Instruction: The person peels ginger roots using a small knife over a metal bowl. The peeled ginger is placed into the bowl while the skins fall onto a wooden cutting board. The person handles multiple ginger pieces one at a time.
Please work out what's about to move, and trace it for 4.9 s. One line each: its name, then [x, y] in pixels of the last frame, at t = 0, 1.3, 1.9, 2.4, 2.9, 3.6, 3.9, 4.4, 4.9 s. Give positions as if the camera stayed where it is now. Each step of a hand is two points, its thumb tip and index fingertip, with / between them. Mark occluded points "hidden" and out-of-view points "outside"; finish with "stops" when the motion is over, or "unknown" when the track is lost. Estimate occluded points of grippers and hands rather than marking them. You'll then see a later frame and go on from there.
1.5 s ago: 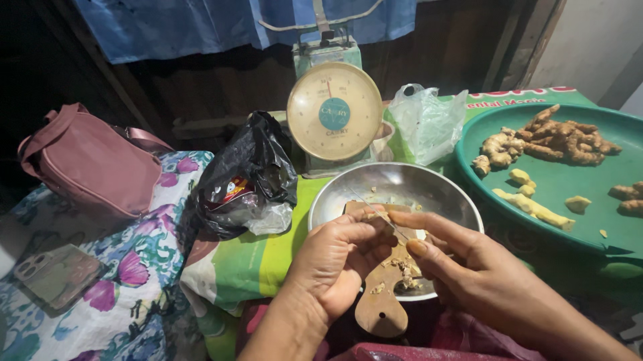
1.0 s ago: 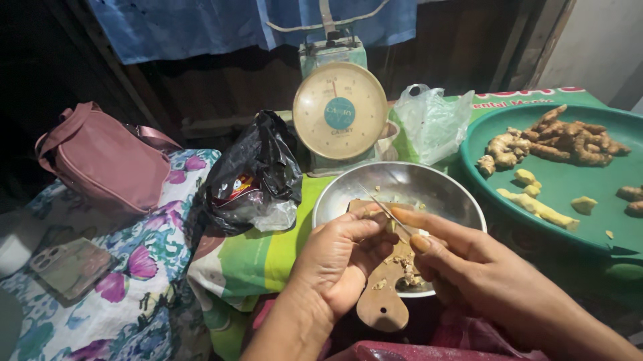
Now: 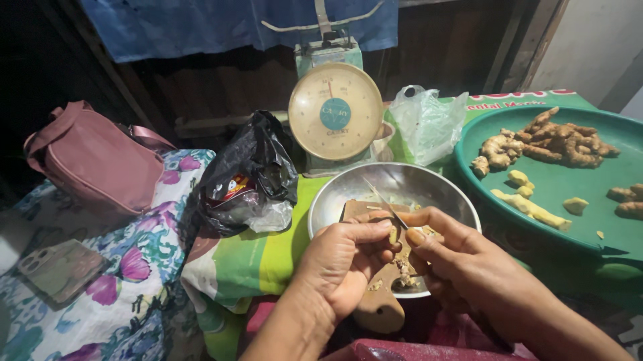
small knife with dark handle: [407, 228] [427, 245] [432, 226] [420, 236] [399, 225] [404, 221] [432, 248] [426, 245] [401, 238]
small piece of ginger: [393, 234] [402, 231] [386, 225] [383, 223] [390, 226] [394, 224] [400, 225] [380, 216] [375, 216]
left hand: [383, 226]/[386, 213] [393, 225]/[401, 217] [377, 227]/[375, 213] [373, 224]/[369, 212] [383, 225]/[379, 209] [388, 228]/[389, 209] [388, 226]/[384, 215] [378, 218]/[379, 207] [363, 215]/[366, 209]
right hand: [415, 245]/[404, 228] [418, 218]/[414, 233] [423, 203]/[415, 234] [413, 229]/[400, 209] [406, 234]/[396, 219] [412, 231]/[401, 219] [427, 218]/[411, 217] [424, 230]/[408, 210] [407, 245]/[386, 219]

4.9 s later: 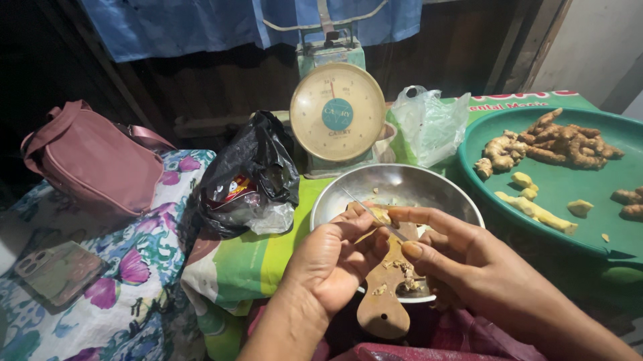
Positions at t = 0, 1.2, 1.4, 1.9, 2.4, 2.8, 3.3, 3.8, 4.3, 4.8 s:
small knife with dark handle: [404, 240] [404, 231] [403, 236] [404, 231] [432, 250] [457, 240] [443, 237] [402, 231] [396, 226] [412, 237]
small piece of ginger: [378, 218] [390, 229] [384, 223] [389, 228] [396, 238] [393, 226] [386, 218] [376, 219] [380, 221] [379, 211]
left hand: [365, 216]/[368, 210] [375, 225]/[375, 214] [372, 217]/[373, 210] [377, 224]/[380, 210] [389, 234]/[393, 212] [382, 227]/[389, 209] [374, 214]/[382, 207] [370, 227]/[369, 203] [379, 226]/[373, 206] [367, 208]/[367, 204]
right hand: [410, 247]/[389, 220] [400, 240]/[394, 222] [408, 246]/[394, 226] [412, 241]/[397, 223] [421, 223]/[405, 220] [444, 202]/[424, 235] [434, 211]/[420, 226] [403, 243]/[393, 219] [403, 240]/[393, 225] [416, 240]/[400, 211]

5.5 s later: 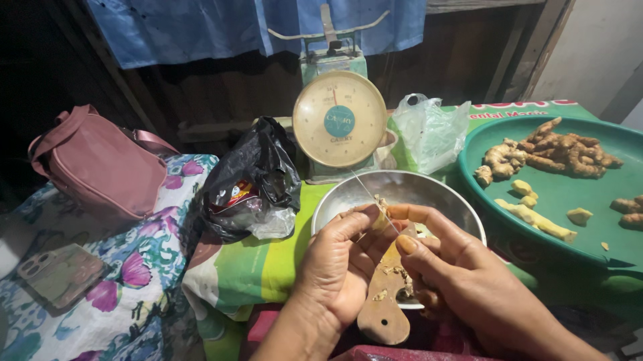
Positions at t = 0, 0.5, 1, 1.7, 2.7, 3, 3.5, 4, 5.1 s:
small knife with dark handle: [399, 234] [442, 254] [433, 251] [423, 254] [420, 256] [431, 259] [439, 256] [429, 253] [432, 258]
small piece of ginger: [380, 219] [381, 222] [383, 218] [381, 226] [377, 222] [376, 223] [376, 221] [390, 226] [391, 239]
left hand: [366, 216]/[373, 209] [364, 217]/[371, 208] [380, 222]/[377, 206] [385, 230]/[382, 212] [394, 235]/[376, 205] [394, 238]/[377, 207] [383, 235]/[371, 204] [391, 237]/[389, 217] [383, 234]/[389, 227]
right hand: [403, 245]/[390, 220] [436, 219]/[413, 215] [428, 235]/[407, 206] [425, 247]/[407, 225] [421, 252]/[408, 230] [426, 239]/[418, 254] [431, 229]/[420, 253] [424, 245]/[410, 222] [429, 249]/[406, 231]

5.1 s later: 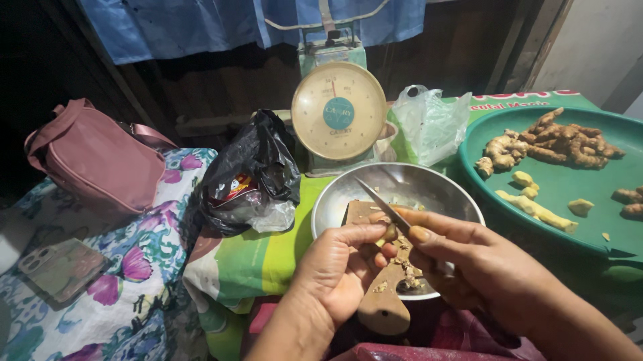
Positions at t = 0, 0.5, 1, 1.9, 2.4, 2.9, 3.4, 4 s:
small knife with dark handle: [430, 251] [442, 249] [414, 241] [432, 255] [435, 258] [437, 262] [441, 248] [436, 245]
small piece of ginger: [389, 232] [385, 228] [386, 221] [385, 230] [380, 228] [380, 233] [382, 222] [377, 219]
left hand: [381, 227]/[387, 220] [376, 223]/[382, 223] [384, 228]/[387, 221] [374, 218]/[389, 232] [366, 210]/[387, 236] [368, 209]/[387, 243] [365, 210]/[376, 211] [375, 224]/[380, 205]
right hand: [427, 242]/[404, 224] [427, 225]/[407, 230] [417, 244]/[401, 221] [423, 235]/[400, 222] [428, 240]/[402, 217] [429, 243]/[400, 217] [432, 226]/[422, 209] [431, 229]/[410, 202]

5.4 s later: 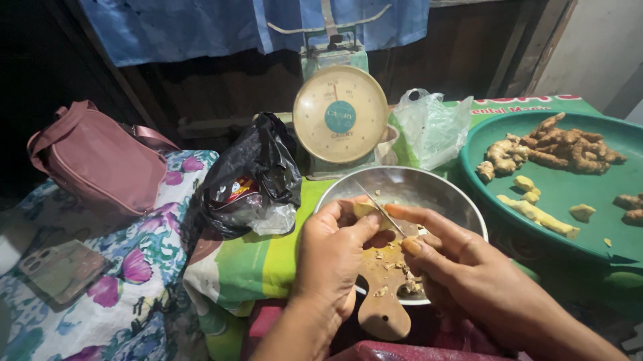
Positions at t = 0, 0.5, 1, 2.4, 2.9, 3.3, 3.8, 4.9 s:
small knife with dark handle: [406, 238] [402, 235] [444, 251] [442, 244] [413, 240] [411, 239] [415, 235] [404, 236]
small piece of ginger: [370, 214] [372, 219] [377, 219] [382, 217] [381, 217] [384, 220] [388, 216] [381, 220]
right hand: [410, 250]/[396, 222] [403, 247]/[392, 220] [435, 221]/[415, 216] [436, 219]/[415, 206] [416, 246]/[399, 227] [417, 246]/[402, 228] [412, 249]/[400, 214] [417, 245]/[400, 217]

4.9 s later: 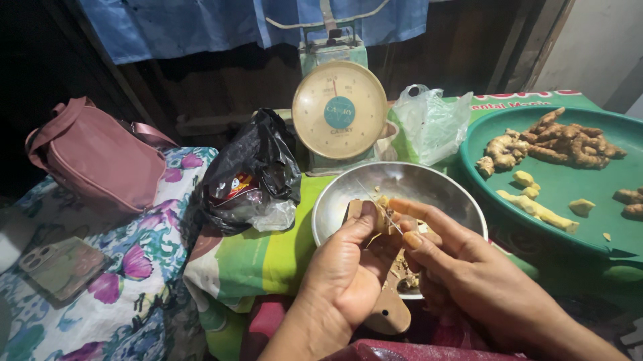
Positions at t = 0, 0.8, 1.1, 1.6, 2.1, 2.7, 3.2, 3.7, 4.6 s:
small knife with dark handle: [403, 234] [398, 229] [437, 244] [420, 240] [429, 251] [400, 236] [395, 233] [394, 235] [420, 240]
small piece of ginger: [380, 219] [386, 221] [388, 221] [392, 226] [391, 227] [382, 218] [379, 215] [379, 218] [373, 217]
left hand: [368, 214]/[375, 206] [372, 211]/[377, 208] [371, 206]/[380, 209] [378, 212]/[381, 211] [378, 213]/[379, 215] [371, 214]/[365, 215] stops
right hand: [416, 243]/[398, 215] [406, 235]/[394, 213] [429, 219]/[411, 214] [420, 230]/[401, 218] [421, 226]/[400, 221] [411, 245]/[389, 218] [399, 246]/[388, 224] [400, 243]/[386, 223] [422, 234]/[410, 221]

